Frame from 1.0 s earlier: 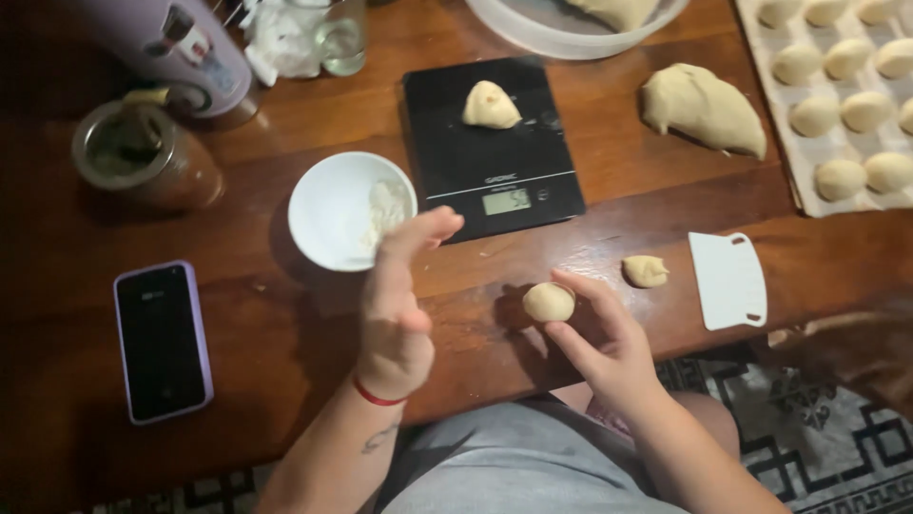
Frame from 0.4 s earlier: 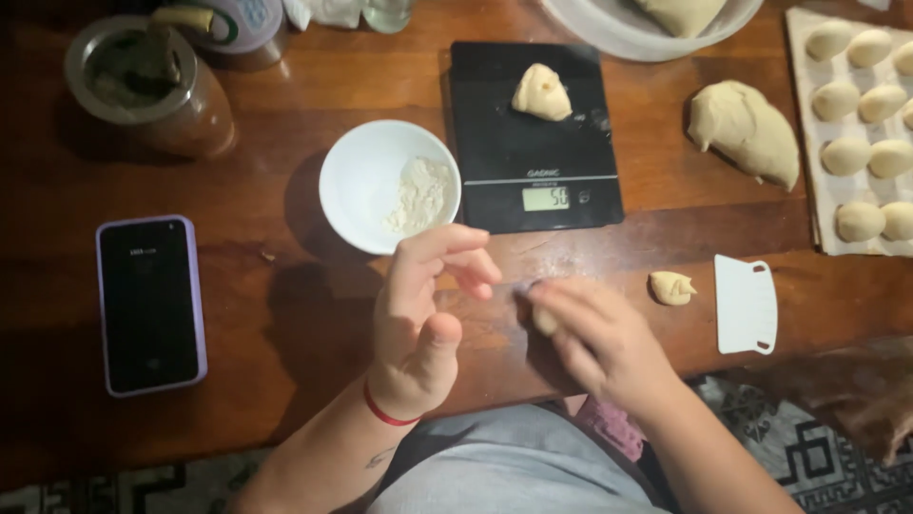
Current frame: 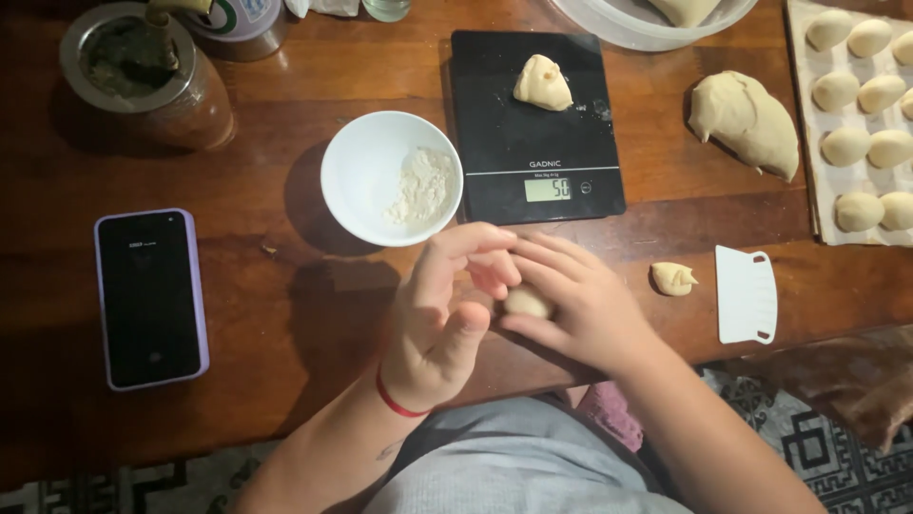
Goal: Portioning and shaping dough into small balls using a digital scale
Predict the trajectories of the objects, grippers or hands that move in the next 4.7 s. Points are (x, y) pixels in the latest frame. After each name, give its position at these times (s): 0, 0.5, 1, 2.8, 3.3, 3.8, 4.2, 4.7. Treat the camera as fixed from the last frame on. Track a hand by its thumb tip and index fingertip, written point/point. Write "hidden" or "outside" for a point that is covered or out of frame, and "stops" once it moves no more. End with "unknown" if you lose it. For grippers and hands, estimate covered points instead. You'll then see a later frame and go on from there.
smooth round dough ball: (528, 301) (519, 327) (535, 349) outside outside outside stops
lumpy triangular dough portion: (542, 84) (542, 84) (542, 84) (542, 84) (542, 84) (542, 84) (542, 84) (568, 110)
left hand: (470, 314)/(506, 242) (476, 292)/(514, 248) (478, 295)/(519, 260) unknown
right hand: (498, 323)/(503, 276) (491, 361)/(484, 285) (544, 388)/(526, 332) outside outside (904, 165)/outside (570, 117)/(567, 73) (597, 98)/(584, 94)

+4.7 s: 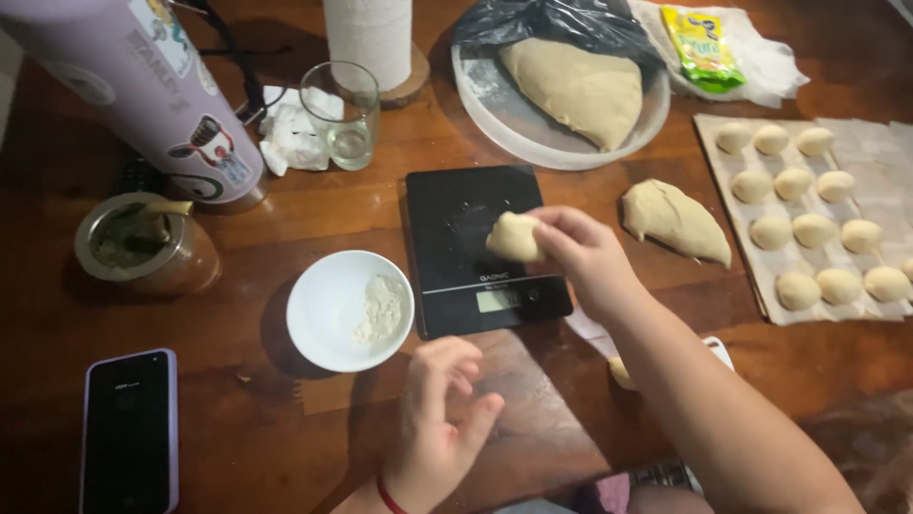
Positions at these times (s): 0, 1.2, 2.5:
lumpy triangular dough portion: (515, 238) (493, 392) (515, 403)
left hand: (492, 398)/(478, 358) (461, 386)/(472, 360) (492, 418)/(487, 374)
right hand: (534, 232)/(524, 227) (543, 442)/(535, 414) (558, 434)/(564, 397)

